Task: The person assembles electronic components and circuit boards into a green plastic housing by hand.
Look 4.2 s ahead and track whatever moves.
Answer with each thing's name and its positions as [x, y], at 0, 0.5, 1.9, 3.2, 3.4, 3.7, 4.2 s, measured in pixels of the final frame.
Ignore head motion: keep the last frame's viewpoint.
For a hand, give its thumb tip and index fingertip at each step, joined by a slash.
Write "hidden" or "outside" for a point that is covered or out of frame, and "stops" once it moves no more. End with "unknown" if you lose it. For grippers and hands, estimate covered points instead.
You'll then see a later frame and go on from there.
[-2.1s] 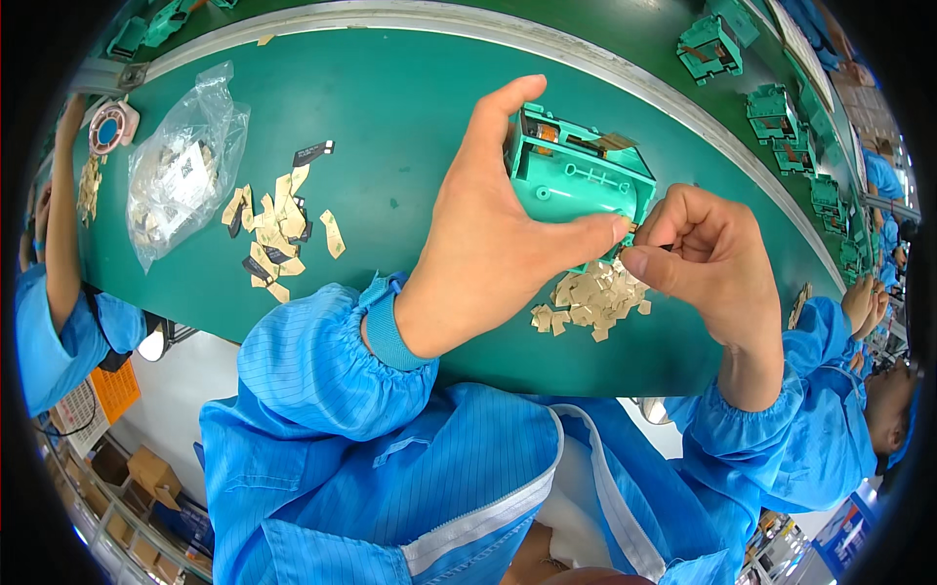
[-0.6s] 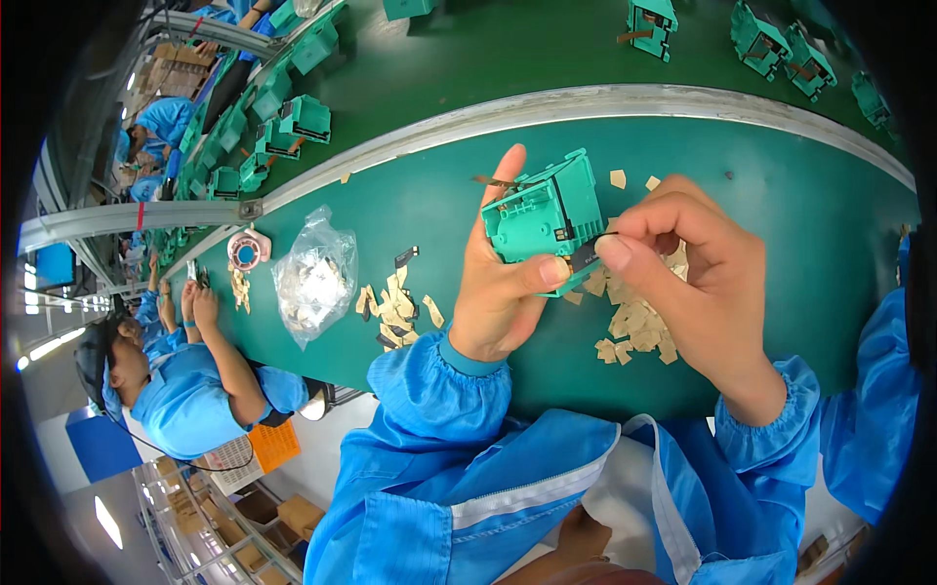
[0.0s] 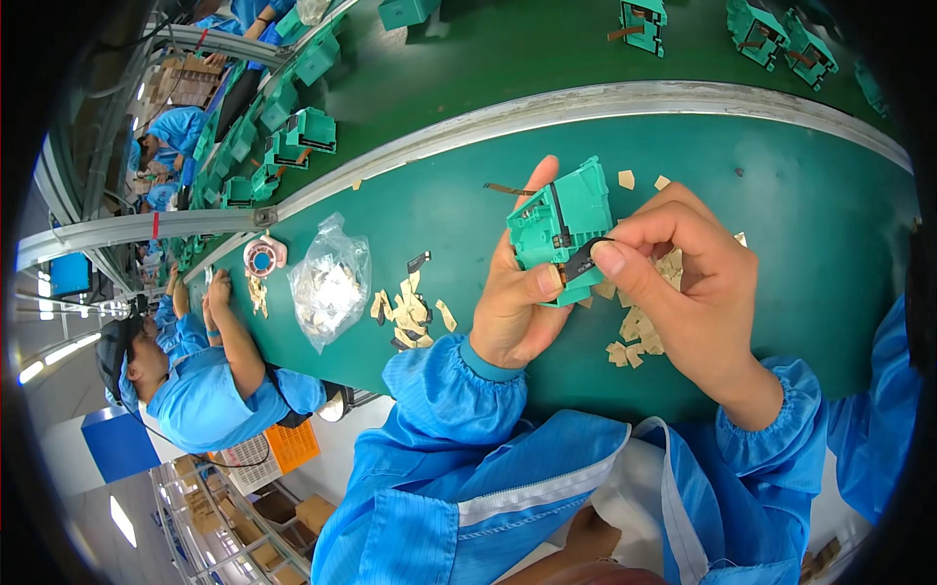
green plastic housing: [562, 230] [564, 230] [565, 233] [572, 233] [574, 232] [577, 222] [543, 254]
black adhesive flex circuit strip: [583, 260] [582, 258] [583, 272] [601, 278] [608, 271] hidden hidden
left hand: [557, 274]/[549, 169] [555, 270]/[555, 173] [567, 283]/[557, 166] [578, 295]/[546, 154] [578, 290]/[534, 156] [574, 276]/[519, 152] [514, 313]/[445, 198]
right hand: [605, 256]/[615, 251] [607, 257]/[618, 248] [608, 261]/[620, 253] [611, 247]/[612, 283] [616, 233]/[613, 275] [619, 230]/[607, 256] [566, 252]/[567, 253]

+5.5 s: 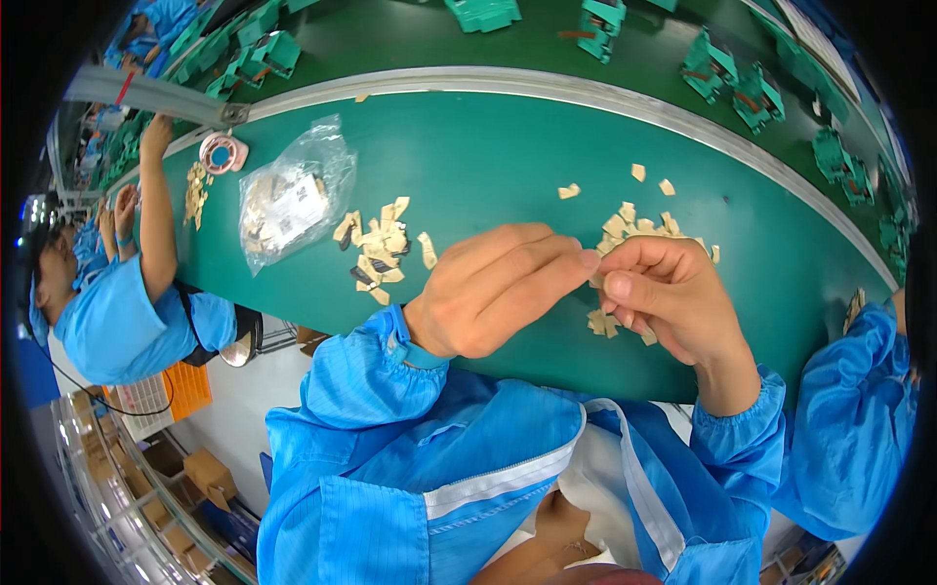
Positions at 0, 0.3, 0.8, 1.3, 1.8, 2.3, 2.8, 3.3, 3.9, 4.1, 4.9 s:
black adhesive flex circuit strip: [597, 271] [633, 259] [643, 257] [642, 245] [641, 263] [652, 254] [645, 260] [648, 257] [678, 244] [665, 250] [724, 212]
left hand: [554, 271]/[577, 250] [621, 261]/[626, 235] [643, 267]/[645, 255] [628, 255]/[632, 242] [633, 247]/[638, 209] [634, 257]/[652, 235] [621, 259]/[647, 241] [607, 238]/[627, 222] [626, 262]/[647, 223] [637, 259]/[656, 230] [635, 245]/[639, 199]
right hand: [612, 272]/[597, 279] [653, 271]/[653, 256] [670, 276]/[677, 242] [677, 247]/[686, 237] [669, 255]/[660, 248] [664, 257]/[654, 247] [655, 262]/[649, 252] [667, 260]/[661, 256] [699, 245]/[685, 247] [688, 248]/[675, 252] [706, 228]/[721, 208]

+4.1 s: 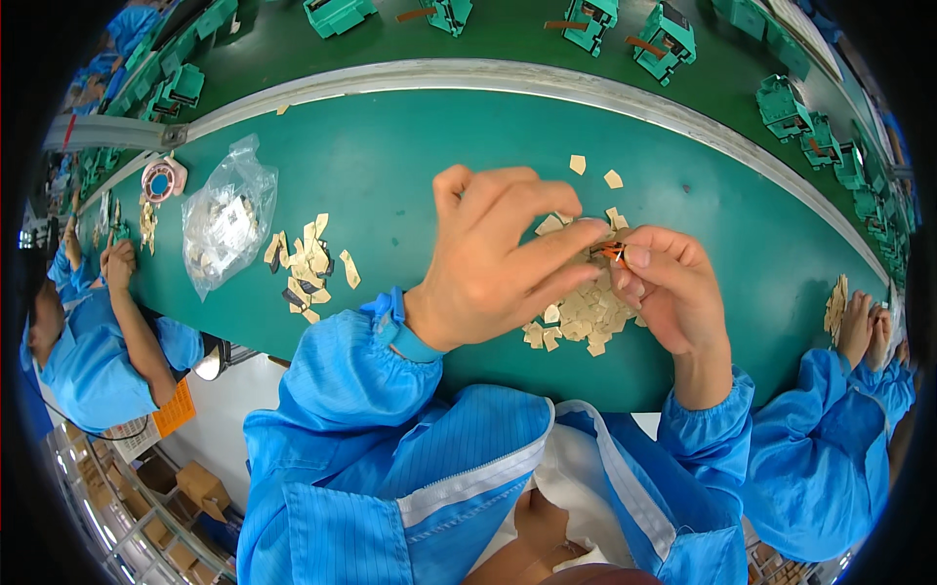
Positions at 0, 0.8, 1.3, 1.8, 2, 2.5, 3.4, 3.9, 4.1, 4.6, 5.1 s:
green plastic housing: [663, 41] [663, 41] [661, 42] [589, 209] [551, 184] [560, 204] [556, 185] [555, 188] [558, 191] [566, 200] [555, 186]
black adhesive flex circuit strip: [611, 250] [682, 203] outside [628, 110] [702, 118] [716, 153] [639, 244] [640, 249] [641, 248] [637, 248] [614, 257]
left hand: [574, 265]/[592, 234] [571, 249]/[572, 196] [562, 234]/[564, 163] [592, 287]/[550, 138] [589, 262]/[514, 124] [569, 242]/[563, 170] [581, 240]/[521, 150] [582, 245]/[522, 150] unknown
right hand: [635, 250]/[619, 254] [658, 224]/[677, 201] [699, 40]/[693, 8] [655, 167]/[626, 124] [645, 213]/[699, 121] [683, 210]/[721, 139] [618, 254]/[624, 248] [613, 257]/[625, 245] [612, 256]/[624, 245] [609, 268]/[628, 251] [647, 248]/[616, 239]

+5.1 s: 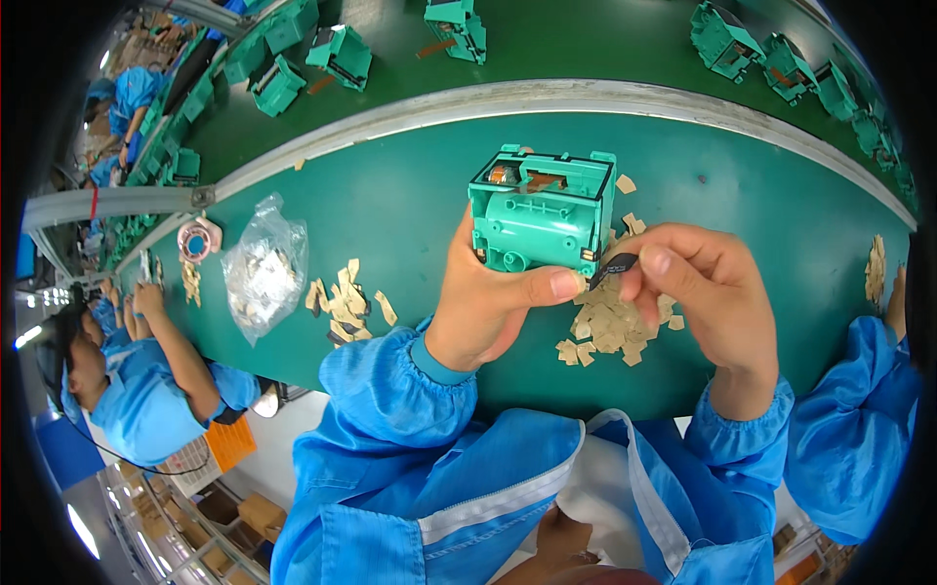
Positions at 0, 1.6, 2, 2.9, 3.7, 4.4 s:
green plastic housing: [540, 214] hidden [522, 213] [539, 220] [549, 219] [553, 29]
black adhesive flex circuit strip: [615, 268] [559, 258] [552, 259] [557, 258] [568, 261] hidden
right hand: [644, 254]/[617, 248] [586, 252]/[603, 250] [585, 255]/[603, 253] [584, 262]/[596, 256] [594, 228]/[595, 256] [564, 9]/[581, 1]

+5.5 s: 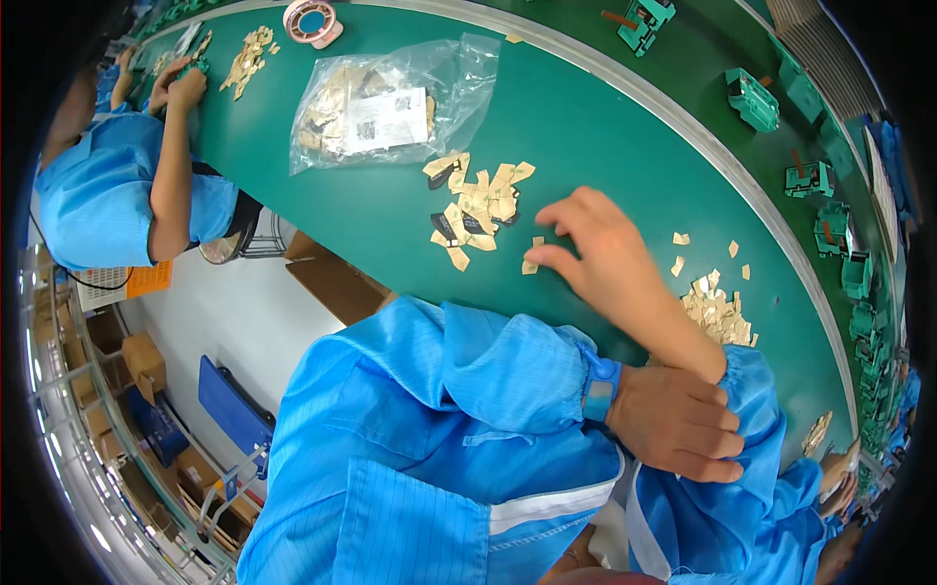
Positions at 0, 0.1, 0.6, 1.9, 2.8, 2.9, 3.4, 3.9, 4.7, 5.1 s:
black adhesive flex circuit strip: [533, 256] [538, 256] [750, 334] [731, 315] [732, 316] [733, 317] [739, 305] [736, 325] [729, 324] [726, 324]
left hand: [712, 454]/[738, 462] [709, 457]/[734, 469] [728, 304]/[760, 302] [701, 298]/[727, 298] [705, 308]/[724, 305] [706, 308]/[723, 305] [709, 284]/[728, 285] [715, 314]/[728, 311] [716, 319]/[716, 317] [713, 319]/[713, 319]
right hand: [549, 243]/[555, 234] [552, 244]/[562, 234] [745, 317]/[754, 264] [723, 321]/[726, 316] [722, 334]/[742, 317] [721, 332]/[741, 317] [716, 347]/[733, 338] [720, 342]/[739, 326] stops

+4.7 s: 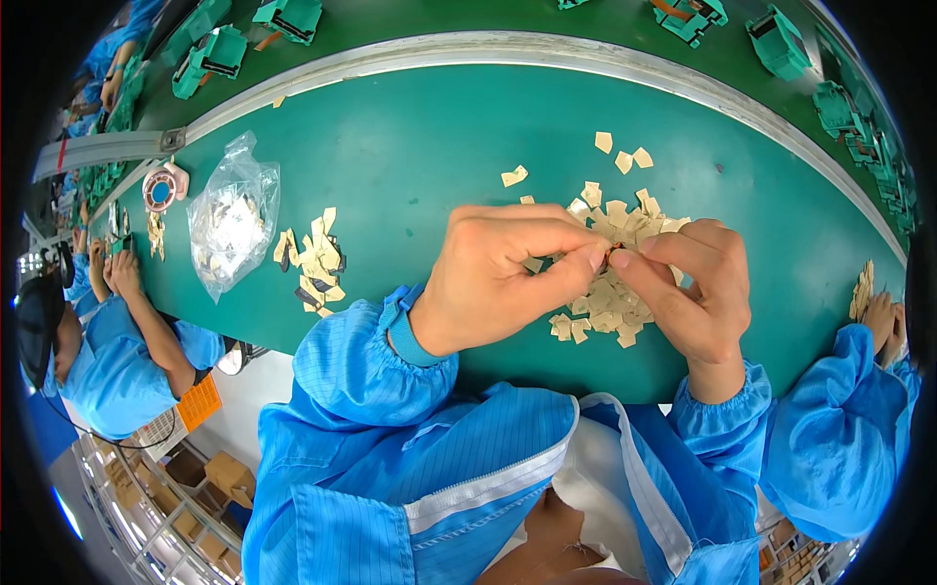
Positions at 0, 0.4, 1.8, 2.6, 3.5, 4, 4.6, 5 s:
green plastic housing: [777, 42] [777, 42] [777, 42] [628, 241] [590, 162] [536, 183] stops
black adhesive flex circuit strip: [611, 254] [608, 256] [849, 76] [635, 35] [721, 81] [690, 210] [663, 217] [665, 216]
left hand: [594, 254]/[599, 248] [591, 255]/[597, 252] [585, 246]/[593, 231] [602, 225]/[602, 151] [600, 240]/[563, 116] [568, 198]/[529, 117] [583, 219]/[521, 109] [586, 217]/[524, 109]
right hand: [630, 269]/[627, 251] [629, 269]/[627, 255] [803, 94]/[850, 87] [670, 160]/[670, 47] [635, 214]/[732, 100] [683, 219]/[702, 210] [645, 230]/[667, 209] [645, 228]/[664, 205]

